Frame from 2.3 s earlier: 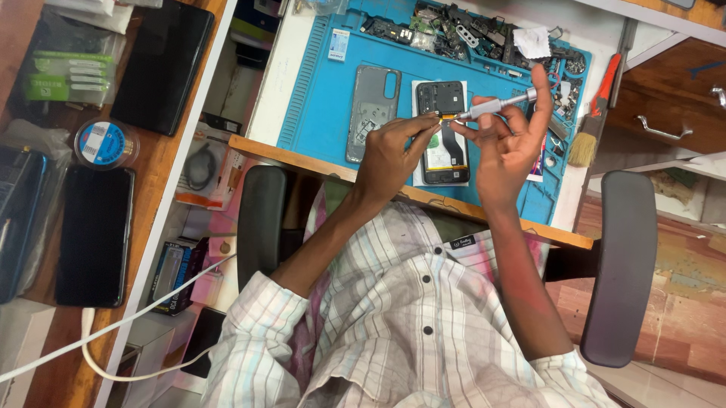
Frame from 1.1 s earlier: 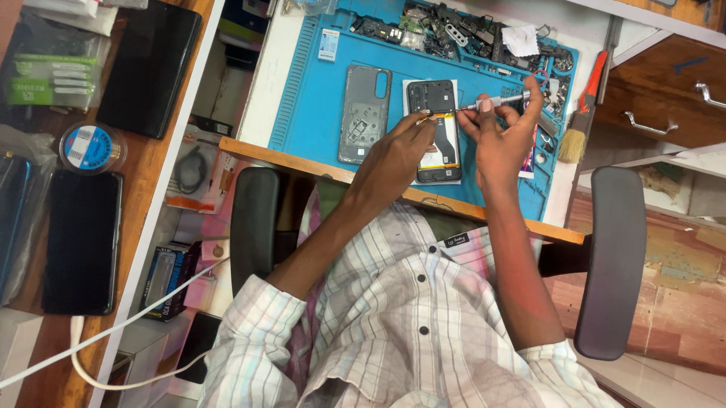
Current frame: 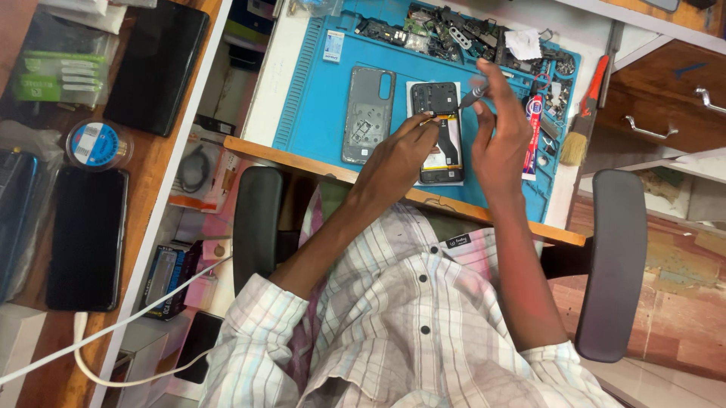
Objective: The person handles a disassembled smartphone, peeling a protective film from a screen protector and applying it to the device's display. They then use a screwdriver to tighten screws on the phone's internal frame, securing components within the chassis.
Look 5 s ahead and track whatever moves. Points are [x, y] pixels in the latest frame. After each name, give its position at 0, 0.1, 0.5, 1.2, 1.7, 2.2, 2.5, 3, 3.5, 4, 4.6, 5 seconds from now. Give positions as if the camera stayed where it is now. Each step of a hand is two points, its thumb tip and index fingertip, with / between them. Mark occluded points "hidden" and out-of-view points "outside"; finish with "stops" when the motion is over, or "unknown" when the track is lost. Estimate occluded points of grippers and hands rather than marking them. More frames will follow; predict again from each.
silver precision screwdriver: [471, 96] [476, 96] [464, 96] [473, 94] [470, 93] [471, 92] [489, 95] [472, 119] [476, 117] [476, 88] [471, 90] [493, 90]
left hand: [430, 146]/[434, 131] [427, 145]/[434, 129] [432, 147]/[434, 129] [427, 145]/[431, 129] [426, 146]/[431, 131] [429, 146]/[423, 144] [429, 143]/[423, 141] [427, 142]/[424, 141] [425, 142]/[422, 141] [422, 142]/[422, 134] [411, 142]/[427, 125] [427, 140]/[434, 135]
right hand: [486, 98]/[491, 57] [486, 99]/[493, 59] [474, 100]/[469, 68] [464, 94]/[483, 57] [456, 100]/[482, 55] [468, 94]/[489, 48] [469, 99]/[524, 61] [457, 127]/[509, 88] [464, 126]/[517, 85] [466, 90]/[516, 48] [462, 93]/[506, 47] [480, 89]/[533, 51]

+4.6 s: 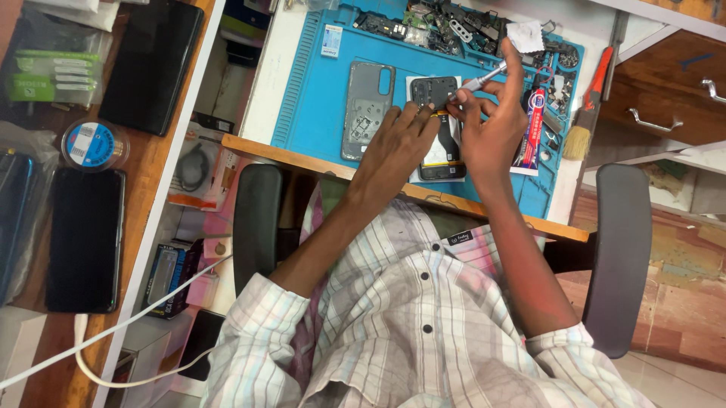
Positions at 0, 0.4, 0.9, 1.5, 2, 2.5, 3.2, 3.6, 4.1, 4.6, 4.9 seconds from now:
silver precision screwdriver: [472, 86] [495, 85] [486, 83] [483, 87] [480, 86] [474, 88] [455, 92] [457, 89] [453, 92] [466, 84] [447, 87]
left hand: [412, 139]/[428, 122] [428, 137]/[435, 132] [426, 136]/[432, 134] [425, 138]/[435, 133] [420, 138]/[434, 132] [420, 138]/[432, 136] [418, 140]/[433, 129] [416, 141]/[433, 127] [401, 132]/[418, 110] [404, 132]/[420, 98] [402, 131]/[421, 98]
right hand: [464, 89]/[508, 42] [482, 84]/[536, 46] [475, 86]/[524, 46] [472, 90]/[517, 49] [470, 90]/[515, 47] [469, 92]/[503, 46] [466, 105]/[457, 63] [461, 97]/[460, 57] [457, 99]/[457, 56] [456, 91]/[488, 40] [448, 91]/[470, 43]

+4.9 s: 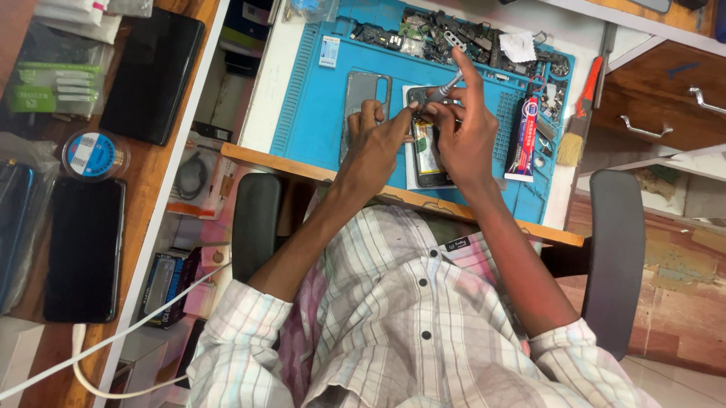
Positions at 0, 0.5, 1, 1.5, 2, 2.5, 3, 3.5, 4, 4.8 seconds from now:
silver precision screwdriver: [439, 94] [434, 97] [429, 98] [424, 101] [422, 104] [421, 100] [424, 100] [451, 97] [442, 107] [440, 107]
left hand: [396, 136]/[414, 104] [397, 136]/[413, 103] [393, 136]/[411, 109] [397, 136]/[410, 105] [397, 135]/[411, 105] [398, 135]/[409, 113] [413, 135]/[402, 134] stops
right hand: [440, 98]/[460, 51] [447, 102]/[449, 53] [443, 102]/[439, 59] [426, 107]/[424, 71] [437, 110]/[414, 77] [436, 107]/[414, 77] [433, 107]/[417, 68] [438, 102]/[484, 53] [429, 113]/[472, 66] [429, 115]/[473, 67]

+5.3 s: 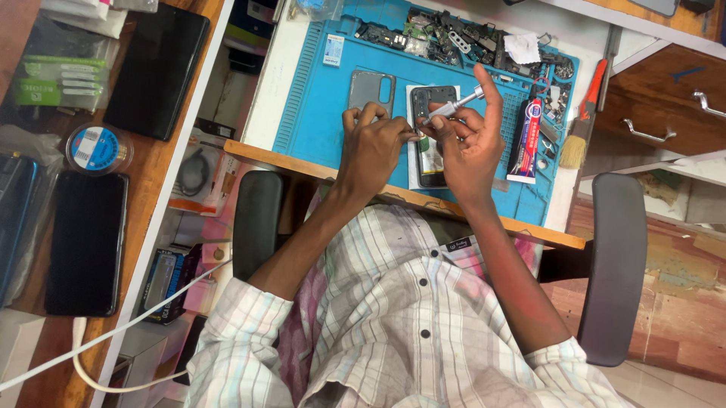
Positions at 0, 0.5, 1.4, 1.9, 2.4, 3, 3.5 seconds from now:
silver precision screwdriver: [447, 109] [445, 108] [466, 55] [458, 60] [443, 61] [445, 66] [454, 60]
left hand: [416, 135]/[408, 136] [415, 134]/[406, 136] [407, 140]/[416, 113] [413, 142]/[417, 112] [416, 144]/[416, 112] [424, 139]/[408, 139] [421, 140]/[411, 137]
right hand: [434, 116]/[478, 70] [432, 117]/[476, 70] [455, 61]/[486, 8] [453, 66]/[480, 14] [447, 73]/[444, 32] [453, 83]/[441, 37] [445, 78]/[457, 28]

